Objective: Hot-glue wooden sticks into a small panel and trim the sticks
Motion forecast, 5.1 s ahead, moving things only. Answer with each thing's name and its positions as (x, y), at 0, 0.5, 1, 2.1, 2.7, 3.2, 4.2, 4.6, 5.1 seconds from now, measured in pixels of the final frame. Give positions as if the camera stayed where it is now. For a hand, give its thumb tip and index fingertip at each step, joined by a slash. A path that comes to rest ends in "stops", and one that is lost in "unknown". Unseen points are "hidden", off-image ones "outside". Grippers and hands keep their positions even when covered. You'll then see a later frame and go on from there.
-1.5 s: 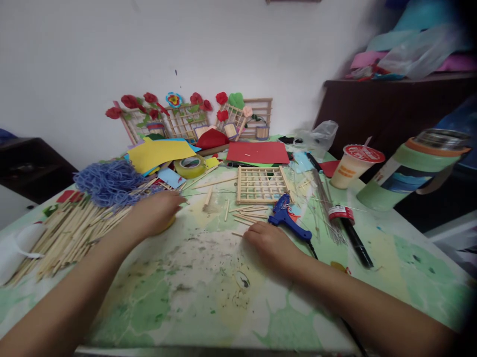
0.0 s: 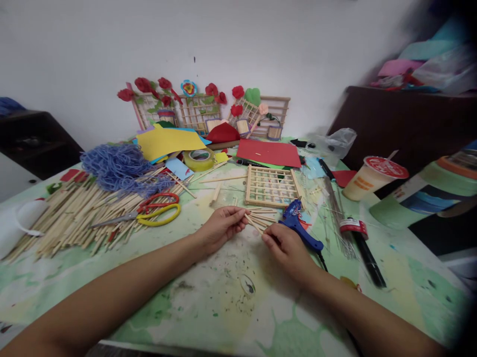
blue hot glue gun: (297, 221) (289, 216) (293, 217) (278, 235) (277, 235) (278, 235) (280, 235) stops
short wooden stick: (255, 223) (248, 218) (246, 216) (246, 220) (246, 220) (245, 219) (241, 214) (239, 210) (238, 207)
left hand: (249, 211)/(249, 214) (240, 205)/(242, 208) (238, 202)/(238, 206) (240, 203)/(240, 208) (240, 204)/(242, 209) (239, 203)/(241, 208) (234, 199)/(235, 202) (230, 196)/(232, 198) (227, 193)/(229, 196)
right hand: (264, 235)/(266, 245) (285, 216)/(294, 217) (301, 228)/(303, 225) (266, 245)/(275, 249) (265, 244)/(273, 250) (266, 243)/(273, 249) (267, 242)/(278, 250) (267, 241)/(283, 252) (267, 239)/(284, 249)

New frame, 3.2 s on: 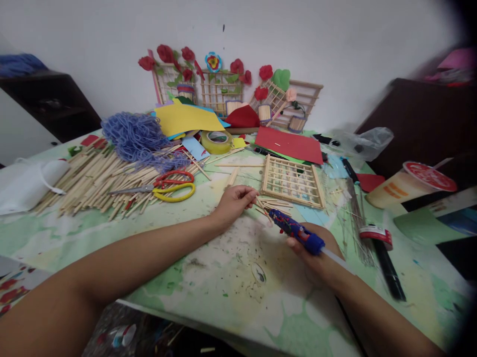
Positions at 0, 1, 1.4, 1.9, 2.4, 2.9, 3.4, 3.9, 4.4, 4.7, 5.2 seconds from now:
blue hot glue gun: (296, 230) (297, 230) (297, 229) (299, 227) (307, 219) (299, 232) (295, 233) (309, 212) (300, 233) (299, 236) (296, 236)
short wooden stick: (264, 208) (260, 203) (258, 198) (257, 196) (261, 202) (258, 197) (257, 197) (259, 197) (265, 214) stops
left hand: (261, 191)/(259, 196) (254, 187)/(254, 190) (251, 183)/(251, 186) (248, 180)/(249, 183) (253, 184)/(253, 187) (249, 180)/(249, 183) (249, 180)/(249, 183) (252, 180)/(254, 182) (264, 195)/(263, 199) stops
right hand: (286, 237)/(290, 243) (286, 235)/(294, 245) (287, 235)/(300, 248) (287, 232)/(301, 245) (294, 225)/(308, 233) (288, 242)/(300, 243) (284, 242)/(297, 243) (299, 220)/(315, 221) (291, 246)/(295, 244) (291, 251)/(291, 247) (289, 249)/(287, 245)

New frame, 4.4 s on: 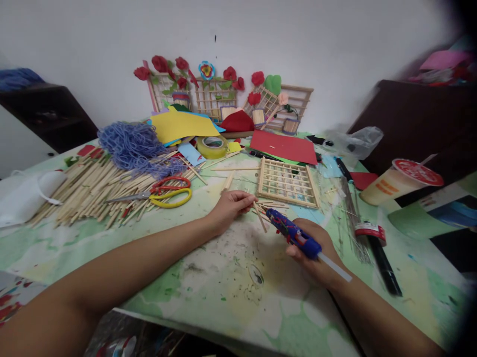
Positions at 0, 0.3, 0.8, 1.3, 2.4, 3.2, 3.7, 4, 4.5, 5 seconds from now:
blue hot glue gun: (293, 233) (293, 237) (291, 237) (290, 236) (290, 234) (300, 215) (298, 222) stops
small panel of glued sticks: (228, 183) (228, 183) (228, 183) (228, 183) (228, 183) (228, 183) (228, 183) (230, 182) (231, 181) (242, 189)
short wooden stick: (260, 216) (260, 218) (260, 219) (259, 217) (251, 202) (259, 213) (261, 208) (266, 202) (283, 189) (292, 184)
left hand: (258, 197)/(258, 201) (259, 200)/(259, 203) (259, 200)/(258, 205) (258, 199)/(258, 202) (243, 183)/(243, 185) (256, 195)/(259, 195) (259, 198)/(264, 195) (239, 176)/(241, 167) (236, 177)/(239, 172) (242, 177)/(240, 179)
right hand: (285, 246)/(290, 244) (284, 251)/(286, 247) (282, 249)/(282, 246) (280, 249)/(290, 252) (279, 244)/(291, 250) (301, 227)/(311, 218) (253, 204)/(260, 211) (261, 186)/(262, 189) (282, 171)/(281, 176) (289, 169)/(284, 162)

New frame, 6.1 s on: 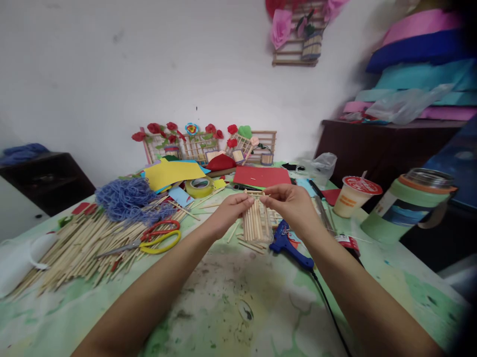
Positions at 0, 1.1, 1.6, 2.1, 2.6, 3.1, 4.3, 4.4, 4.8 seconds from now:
small panel of glued sticks: (255, 220) (253, 221) (251, 219) (248, 213) (247, 213) (246, 212) (245, 205) stops
short wooden stick: (266, 215) (263, 218) (260, 216) (257, 211) (256, 210) (254, 210) (253, 202) stops
left hand: (259, 199)/(258, 207) (257, 198)/(259, 206) (254, 196)/(255, 205) (250, 191)/(251, 198) (250, 191)/(252, 197) (249, 190)/(249, 199) (242, 185)/(244, 193) stops
right hand: (260, 197)/(262, 195) (257, 199)/(258, 199) (254, 197)/(258, 190) (251, 239)/(248, 185) (252, 235)/(249, 186) (249, 237)/(251, 186) (258, 240)/(257, 181) (256, 232)/(256, 184) (258, 223)/(255, 186)

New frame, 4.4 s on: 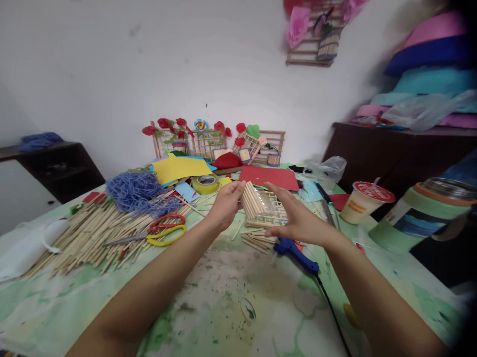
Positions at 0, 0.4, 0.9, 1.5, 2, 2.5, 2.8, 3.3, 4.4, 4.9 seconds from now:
left hand: (250, 182)/(250, 190) (251, 183)/(252, 191) (254, 186)/(255, 180) (256, 190)/(255, 179) (257, 192)/(254, 181) (259, 193)/(254, 180) (264, 201)/(259, 185) (265, 204)/(259, 185) (261, 199)/(256, 183) (263, 199)/(260, 187)
right hand: (263, 232)/(265, 183) (265, 223)/(264, 186) (266, 222)/(264, 188) (263, 223)/(260, 191) (257, 235)/(255, 186) (256, 233)/(256, 187) (256, 227)/(259, 186) (255, 226)/(259, 186) (258, 234)/(260, 186) (256, 222)/(263, 181)

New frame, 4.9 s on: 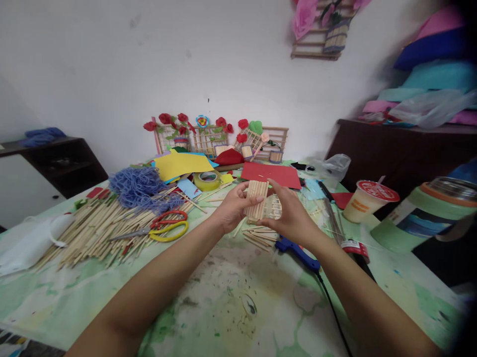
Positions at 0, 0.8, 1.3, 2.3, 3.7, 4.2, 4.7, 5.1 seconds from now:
red and yellow handled scissors: (159, 229) (159, 229) (159, 229) (159, 229) (159, 229) (151, 231) (184, 204) (261, 244)
blue hot glue gun: (293, 249) (293, 249) (291, 244) (289, 231) (330, 245) stops
small panel of glued sticks: (256, 199) (245, 201) (230, 208) (216, 226) (216, 239) (213, 242) (211, 245) (212, 235)
left hand: (265, 198)/(262, 185) (256, 202)/(252, 198) (237, 204)/(235, 201) (222, 224)/(224, 219) (225, 238)/(226, 233) unknown
right hand: (258, 220)/(265, 179) (284, 195)/(281, 180) (295, 256)/(300, 251) (286, 240)/(292, 229) (267, 219)/(276, 208) (158, 229)/(157, 222) (183, 209)/(177, 187) (253, 243)/(256, 227)

